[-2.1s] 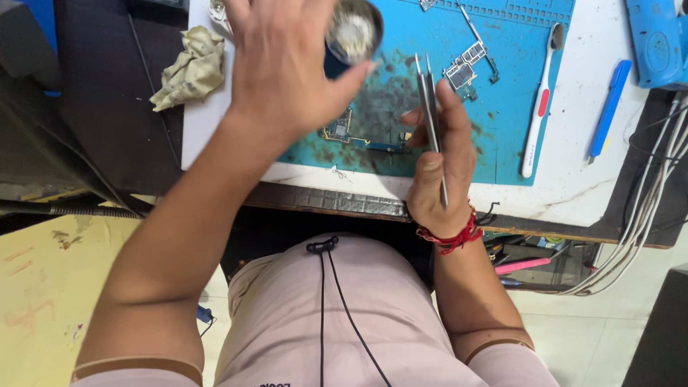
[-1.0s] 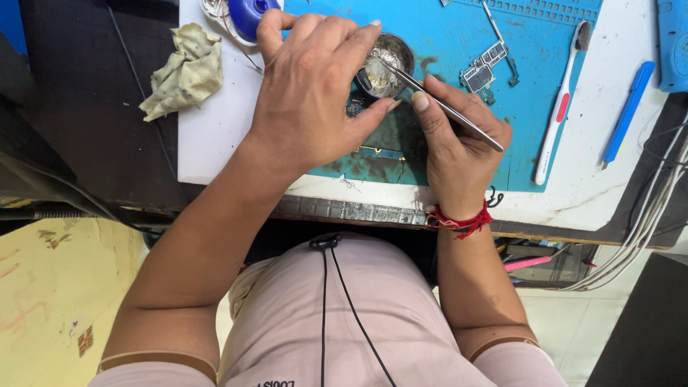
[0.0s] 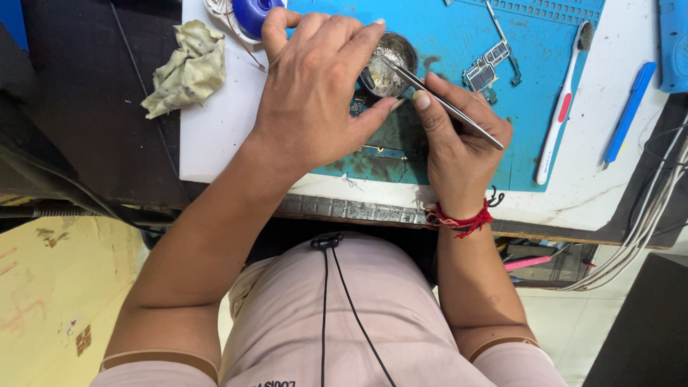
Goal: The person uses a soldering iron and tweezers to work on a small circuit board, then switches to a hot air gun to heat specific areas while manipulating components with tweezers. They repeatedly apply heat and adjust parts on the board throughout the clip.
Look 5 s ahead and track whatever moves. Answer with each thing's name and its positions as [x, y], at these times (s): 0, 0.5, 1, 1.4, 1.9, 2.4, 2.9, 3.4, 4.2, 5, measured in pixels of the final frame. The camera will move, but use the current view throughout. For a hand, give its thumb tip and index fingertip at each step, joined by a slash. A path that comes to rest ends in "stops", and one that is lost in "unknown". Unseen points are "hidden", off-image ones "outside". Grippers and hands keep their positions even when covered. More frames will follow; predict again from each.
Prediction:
metal tweezers: [443, 102] [446, 104] [469, 105] [450, 159] [425, 163] [425, 165] [424, 160] stops
small L-shaped circuit board with gold edges: [360, 109] [360, 109] [360, 109] [360, 109] [342, 133] stops
left hand: [385, 104]/[373, 31] [385, 106]/[373, 32] [384, 99]/[377, 2] [333, 110]/[334, 65] [335, 166]/[325, 148] stops
right hand: [418, 99]/[431, 76] [423, 100]/[436, 78] [456, 103]/[461, 85] [428, 151]/[433, 138] [400, 149]/[406, 139] [398, 152]/[404, 143] [398, 148]/[406, 137] stops

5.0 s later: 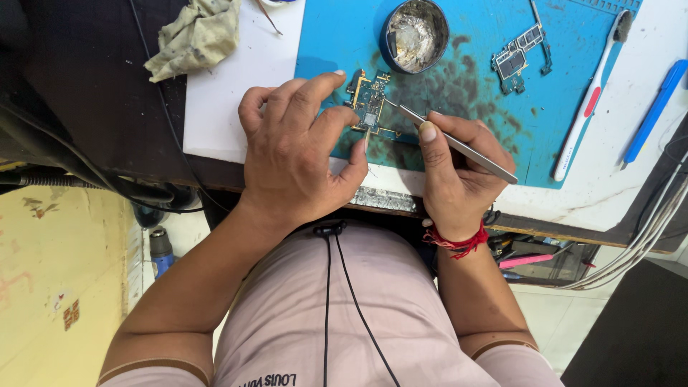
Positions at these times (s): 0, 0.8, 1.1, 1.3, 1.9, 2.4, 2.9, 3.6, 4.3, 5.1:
metal tweezers: [453, 142] [452, 145] [451, 144] [457, 145] [427, 105] [423, 140] [437, 154] [406, 212] [425, 184] [444, 156]
round metal flux tin: [415, 37] [415, 37] [415, 37] [415, 37] [411, 31] outside stops
small L-shaped circuit board with gold edges: [370, 105] [370, 106] [371, 104] [371, 104] [373, 115] [375, 112] [390, 122] [444, 175] [444, 175] [383, 102]
black and yellow hot air gun: [27, 110] [27, 110] [27, 110] [27, 110] [27, 110] [27, 110] outside [418, 182] [368, 184] [239, 17]
left hand: [360, 145]/[348, 122] [360, 144]/[348, 121] [361, 143]/[348, 120] [360, 143]/[349, 120] [358, 146]/[345, 107] [340, 157]/[332, 132] [49, 115]/[47, 115] [340, 246]/[311, 201] [275, 263]/[228, 153] outside
right hand: [425, 126]/[435, 116] [424, 127]/[433, 120] [426, 127]/[433, 118] [435, 132]/[442, 121] [406, 92]/[407, 71] [395, 143]/[405, 123] [404, 151]/[422, 139] [361, 202]/[368, 208] [326, 202]/[346, 197] [418, 153]/[429, 130]

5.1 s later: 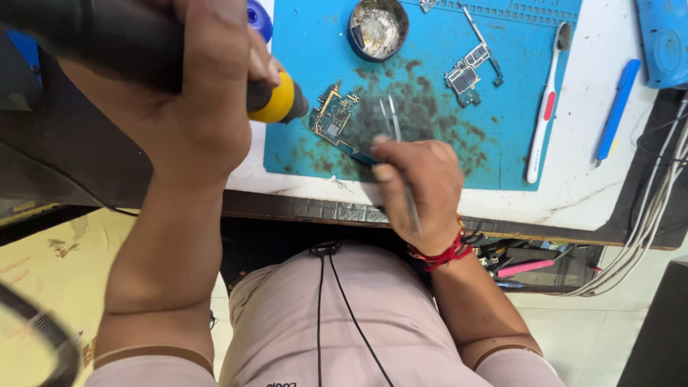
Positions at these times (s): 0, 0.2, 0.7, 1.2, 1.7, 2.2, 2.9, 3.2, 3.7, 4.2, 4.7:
metal tweezers: [401, 161] [426, 139] [427, 137] [430, 132] [429, 139] [422, 140] stops
black and yellow hot air gun: [177, 62] [284, 54] [261, 48] [258, 47] [260, 55] [263, 58] [262, 54] [264, 55] [272, 59] stops
left hand: outside/[216, 28] outside/[297, 24] outside/[254, 16] outside/[258, 21] outside/[269, 37] outside/[275, 42] outside/[269, 21] outside/[272, 27] outside/[279, 26] outside/[279, 31] outside/[281, 35]
right hand: [380, 161]/[383, 139] [407, 133]/[420, 102] [404, 126]/[409, 114] [410, 122]/[414, 111] [407, 129]/[416, 124] [393, 131]/[405, 126] [395, 132]/[408, 124] [397, 131]/[408, 124] [396, 132]/[408, 125] stops

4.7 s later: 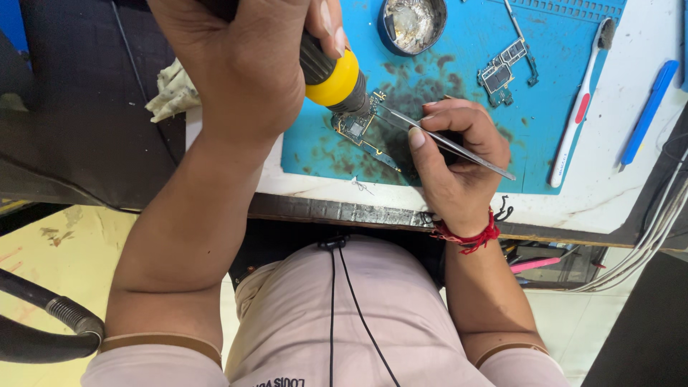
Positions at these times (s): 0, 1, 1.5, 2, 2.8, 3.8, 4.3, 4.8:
left hand: outside/[319, 28] outside/[317, 31] outside/[317, 34] outside/[321, 27] outside/[318, 32] outside/[316, 36] outside/[315, 42] outside/[315, 42]

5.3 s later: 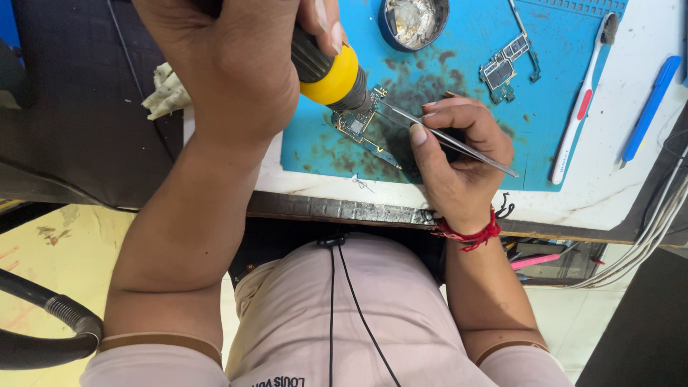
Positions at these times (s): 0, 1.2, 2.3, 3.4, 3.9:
metal tweezers: [448, 139] [452, 140] [452, 136] [453, 129] [462, 127]
black and yellow hot air gun: [303, 56] [297, 55] [290, 54] outside [27, 165]
left hand: outside/[312, 38] outside/[303, 34] outside/[286, 28] outside/[42, 131] [72, 238]/[113, 209]
right hand: [418, 129]/[433, 121] [422, 128]/[436, 123] [426, 125]/[439, 119] [431, 122]/[443, 116] [443, 118]/[454, 108]

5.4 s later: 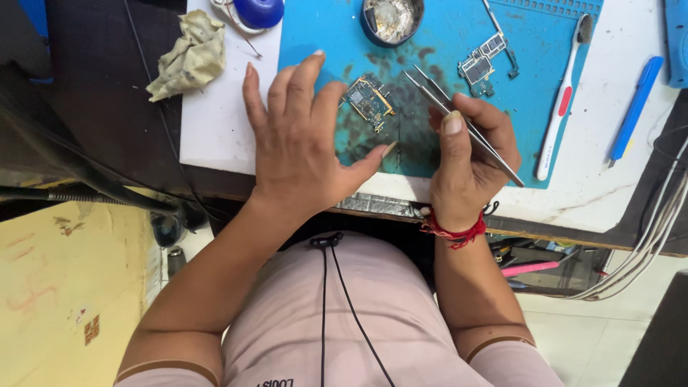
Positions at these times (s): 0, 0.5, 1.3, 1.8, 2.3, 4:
metal tweezers: [464, 125] [436, 160] [425, 156] [428, 156] [428, 158] [478, 131]
left hand: [382, 148]/[340, 89] [370, 149]/[350, 90] [371, 149]/[349, 98] [370, 148]/[351, 99] [370, 149]/[351, 98] [388, 211]/[378, 199]
right hand: [456, 119]/[462, 102] [419, 151]/[427, 142] [409, 152]/[419, 143] [413, 151]/[422, 142] [414, 151]/[422, 143] outside

